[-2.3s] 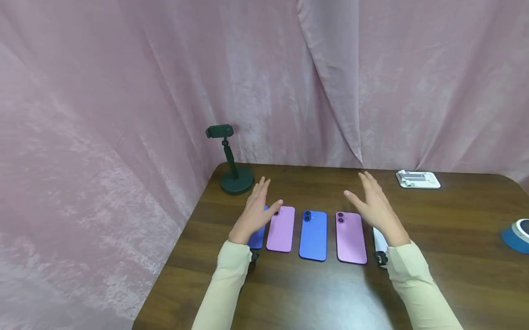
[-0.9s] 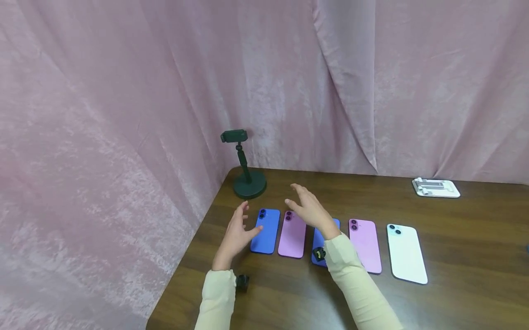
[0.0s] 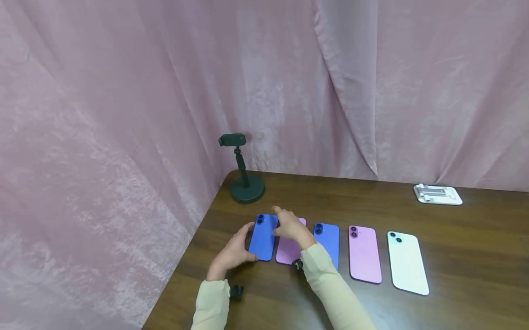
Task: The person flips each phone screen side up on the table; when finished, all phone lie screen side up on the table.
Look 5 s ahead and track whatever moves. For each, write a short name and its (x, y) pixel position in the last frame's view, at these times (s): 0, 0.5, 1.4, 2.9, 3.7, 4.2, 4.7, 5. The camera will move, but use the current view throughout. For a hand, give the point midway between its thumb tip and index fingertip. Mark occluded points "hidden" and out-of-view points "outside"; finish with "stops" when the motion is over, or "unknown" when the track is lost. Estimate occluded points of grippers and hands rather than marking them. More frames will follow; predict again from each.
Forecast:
blue phone: (264, 237) (262, 236) (263, 234) (260, 227) (259, 234) stops

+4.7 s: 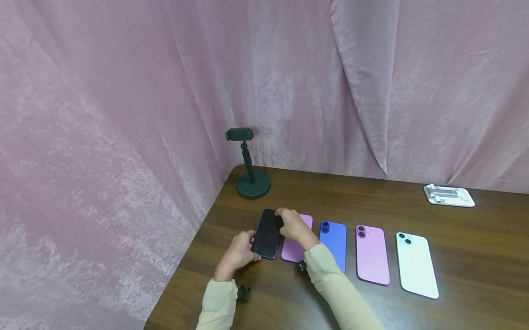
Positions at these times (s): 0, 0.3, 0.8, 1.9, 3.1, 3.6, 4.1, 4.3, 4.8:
pink phone: (296, 241) (296, 241) (296, 241) (296, 241) (300, 239) (299, 238) (301, 237) (303, 236) (308, 233)
left hand: (257, 245) (256, 245) (255, 244) (287, 224) (293, 249) (290, 244) (294, 243) (297, 242) (307, 238)
right hand: (277, 221) (276, 221) (275, 222) (294, 202) (305, 221) (306, 216) (308, 214) (311, 214) (311, 210)

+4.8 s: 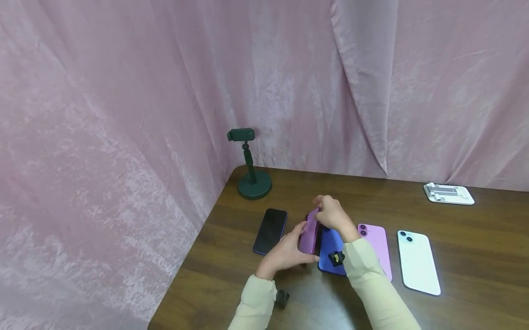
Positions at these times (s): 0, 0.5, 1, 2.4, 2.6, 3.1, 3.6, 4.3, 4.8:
left hand: (310, 237) (306, 234) (300, 237) (291, 245) (291, 247) (290, 247) (304, 236) (329, 252) (332, 259)
right hand: (313, 209) (307, 209) (301, 210) (303, 222) (302, 222) (302, 221) (312, 209) (336, 219) (337, 226)

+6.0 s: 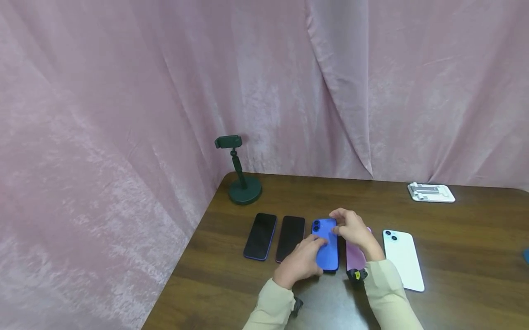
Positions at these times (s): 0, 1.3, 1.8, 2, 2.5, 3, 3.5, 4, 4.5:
left hand: (323, 257) (330, 240) (325, 241) (322, 241) (316, 248) (313, 254) (312, 257) (310, 262) (316, 248)

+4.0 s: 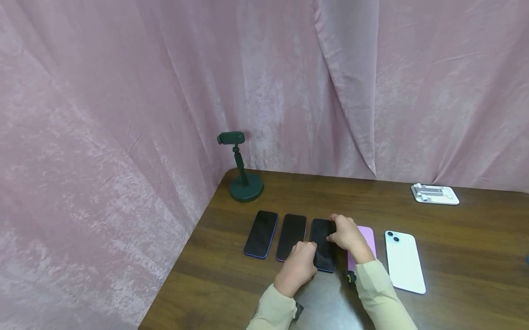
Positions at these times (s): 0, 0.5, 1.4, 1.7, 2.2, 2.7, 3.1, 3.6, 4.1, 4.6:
pink phone: (364, 246) (364, 246) (364, 246) (364, 246) (365, 257) (364, 256) (366, 256) (366, 252) (368, 250) (366, 245)
left hand: (310, 261) (317, 247) (349, 248) (355, 252) (355, 262) (354, 263) (352, 260) (353, 256) (359, 256) (366, 251)
right hand: (325, 229) (326, 221) (354, 222) (358, 228) (361, 232) (360, 231) (362, 228) (365, 224) stops

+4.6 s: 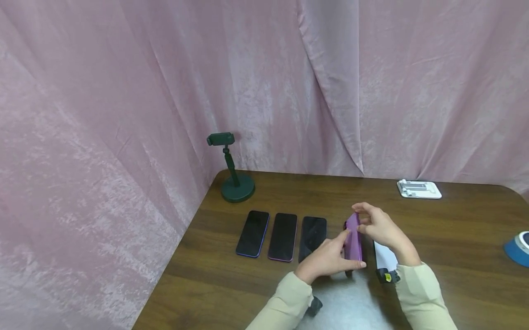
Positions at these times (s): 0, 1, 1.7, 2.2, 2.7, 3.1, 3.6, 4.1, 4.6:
pink phone: (353, 238) (345, 236) (348, 244) stops
left hand: (355, 246) (346, 247) (340, 254) (338, 260) (338, 266) (339, 257) (350, 253) (378, 257) (389, 266)
right hand: (351, 218) (344, 220) (345, 230) (347, 230) (347, 231) (348, 231) (354, 228) (378, 228) (393, 234)

